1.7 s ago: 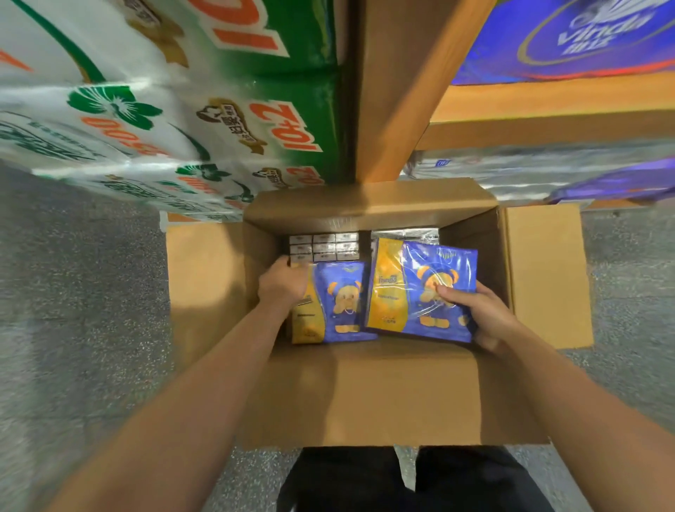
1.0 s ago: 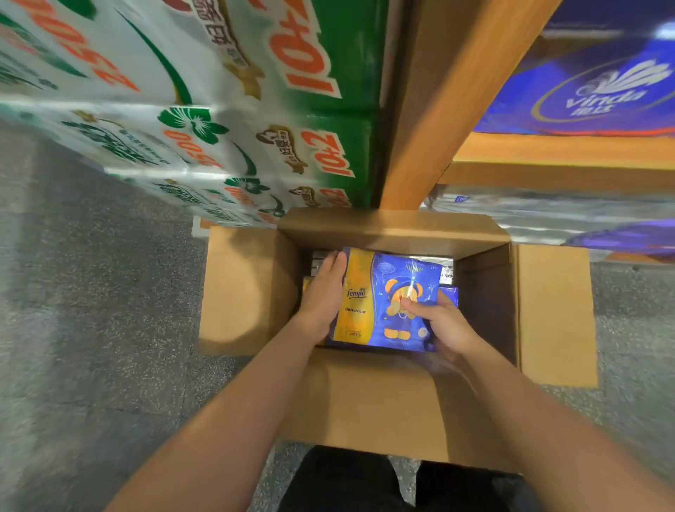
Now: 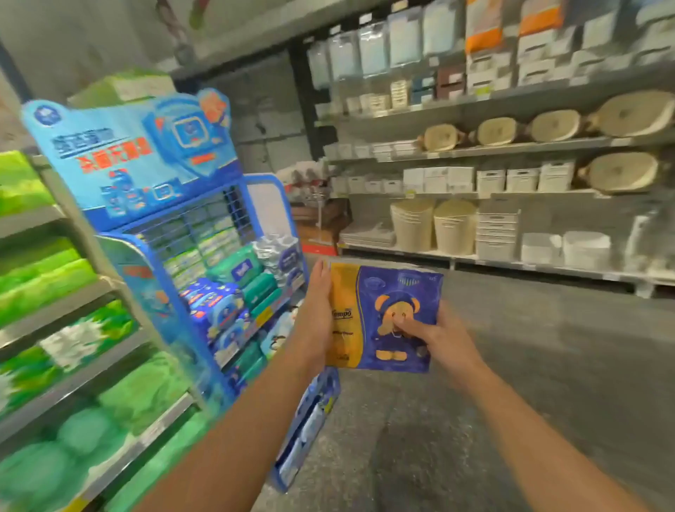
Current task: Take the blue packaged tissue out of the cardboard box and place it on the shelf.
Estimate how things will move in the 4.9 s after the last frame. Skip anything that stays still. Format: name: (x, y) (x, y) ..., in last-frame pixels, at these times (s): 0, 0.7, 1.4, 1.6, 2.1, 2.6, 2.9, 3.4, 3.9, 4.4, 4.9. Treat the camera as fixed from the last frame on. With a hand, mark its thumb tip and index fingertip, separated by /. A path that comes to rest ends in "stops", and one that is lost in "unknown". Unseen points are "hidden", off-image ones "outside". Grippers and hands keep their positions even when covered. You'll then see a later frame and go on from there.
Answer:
blue and yellow Tempo bear tissue pack: (384, 319) outside outside outside outside outside outside outside hidden hidden hidden
left hand: (330, 264)/(340, 271) outside outside outside outside outside outside outside outside outside outside
right hand: (395, 320)/(402, 307) outside outside outside outside outside outside outside outside unknown

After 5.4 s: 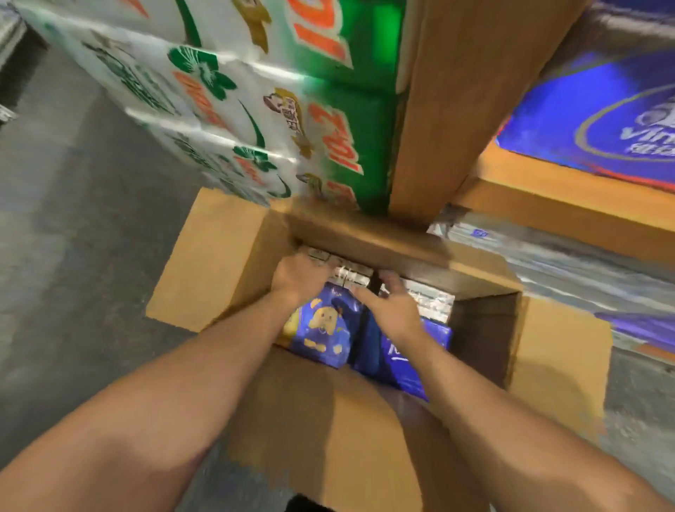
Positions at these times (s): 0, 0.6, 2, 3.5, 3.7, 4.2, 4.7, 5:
black PINO tissue packs: (340, 269) (334, 262) (318, 337) hidden hidden hidden hidden hidden
left hand: (333, 259)/(313, 267) (337, 253)/(313, 255) (409, 294)/(400, 294) unknown
right hand: (351, 287)/(372, 277) (320, 269)/(349, 275) (426, 302)/(450, 300) unknown

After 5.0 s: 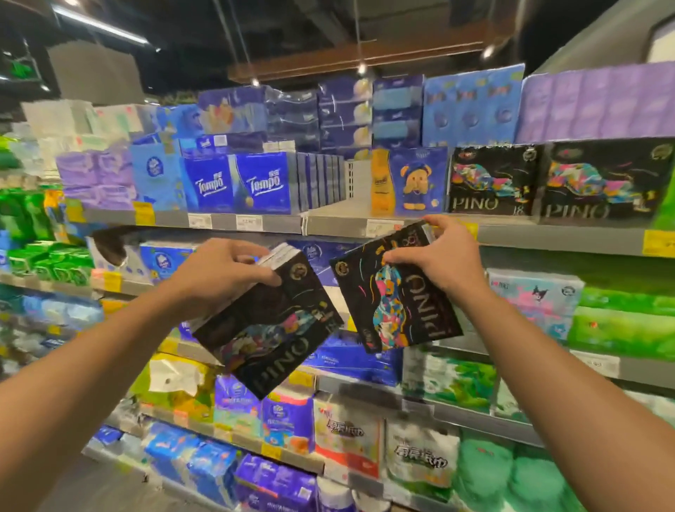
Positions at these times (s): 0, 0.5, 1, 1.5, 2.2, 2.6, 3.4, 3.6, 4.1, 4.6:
black PINO tissue packs: (397, 288) (394, 179) (474, 160) (495, 178) (494, 184) stops
black PINO tissue packs: (269, 322) (294, 194) (366, 183) (377, 182) (367, 139) (383, 104) (434, 74) (450, 69) (460, 99) (479, 133)
left hand: (283, 283)/(286, 265) (300, 151)/(303, 145) (376, 135)/(375, 134) (394, 135)/(391, 134) (347, 95)/(347, 107) (367, 59)/(361, 7) (412, 57)/(419, 26) (412, 49)/(390, 22) (440, 105)/(436, 84) (462, 130)/(460, 119)
right hand: (382, 254)/(416, 222) (373, 161)/(403, 103) (466, 161)/(466, 102) (473, 172)/(461, 127) (393, 136)/(404, 117) (392, 102)/(395, 54) (447, 74)/(466, 33) (466, 68)/(483, 48) (458, 139)/(473, 136) (456, 144)/(469, 156)

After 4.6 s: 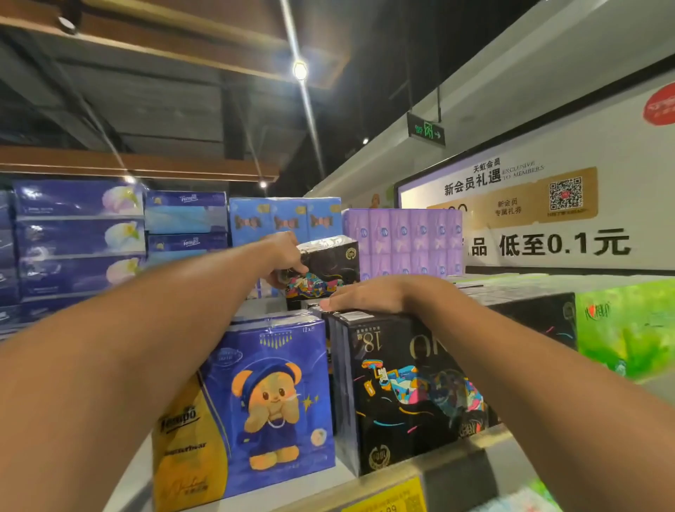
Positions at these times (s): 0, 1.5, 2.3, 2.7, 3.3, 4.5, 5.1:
black PINO tissue packs: (411, 385) (411, 385) (428, 297) (395, 383) (403, 371) hidden hidden
left hand: (306, 272)/(298, 255) (318, 259)/(307, 275) (408, 307)/(358, 260) (417, 342)/(402, 299) (286, 373)/(258, 312) unknown
right hand: (316, 301)/(328, 312) (335, 271)/(346, 280) (476, 247)/(499, 246) (434, 415)/(416, 291) (427, 399)/(405, 295) unknown

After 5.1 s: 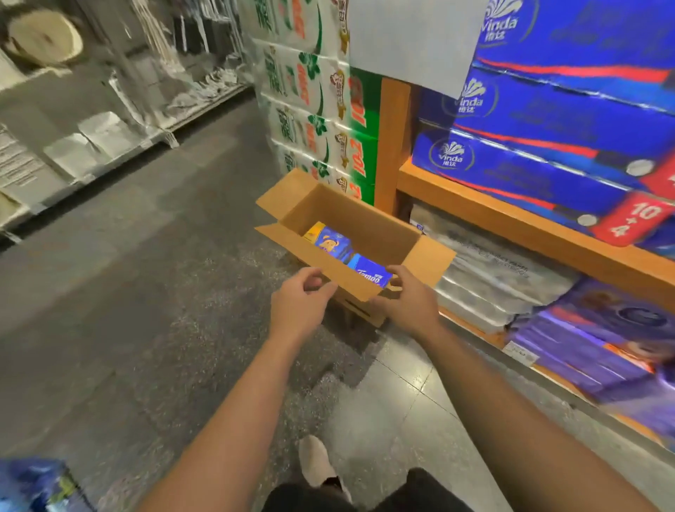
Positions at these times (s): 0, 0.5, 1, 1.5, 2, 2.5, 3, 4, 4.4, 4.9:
blue and yellow Tempo bear tissue pack: (328, 242) (328, 242) (324, 243) (343, 255) (356, 266) (352, 232) (211, 198) hidden hidden hidden
blue and yellow Tempo bear tissue pack: hidden hidden hidden (320, 246) (328, 251) (321, 199) (144, 190) hidden hidden hidden
left hand: (334, 281)/(325, 271) (335, 211)/(328, 211) (326, 226)/(313, 232) (323, 230)/(320, 238) (333, 240)/(322, 241) (321, 188)/(316, 188) (135, 169)/(124, 172) unknown
right hand: (366, 300)/(384, 271) (357, 234)/(370, 230) (335, 234)/(341, 252) (351, 252)/(359, 254) (366, 259)/(371, 265) (366, 225)/(368, 229) (227, 181)/(227, 189) unknown

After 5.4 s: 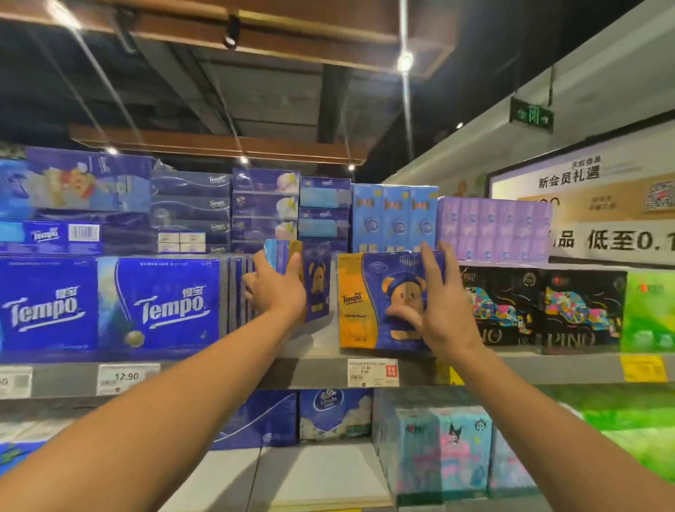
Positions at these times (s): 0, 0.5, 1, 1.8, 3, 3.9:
blue and yellow Tempo bear tissue pack: (390, 301) (387, 300) (381, 300) (385, 300) (397, 352) hidden
blue and yellow Tempo bear tissue pack: (304, 280) (303, 290) (319, 288) hidden hidden hidden
left hand: (293, 254)/(268, 257) (289, 268)/(267, 266) (306, 269)/(289, 263) (345, 247)/(372, 268) outside unknown
right hand: (388, 304)/(422, 245) (393, 316)/(401, 255) (369, 304)/(382, 247) (377, 335)/(384, 267) outside unknown

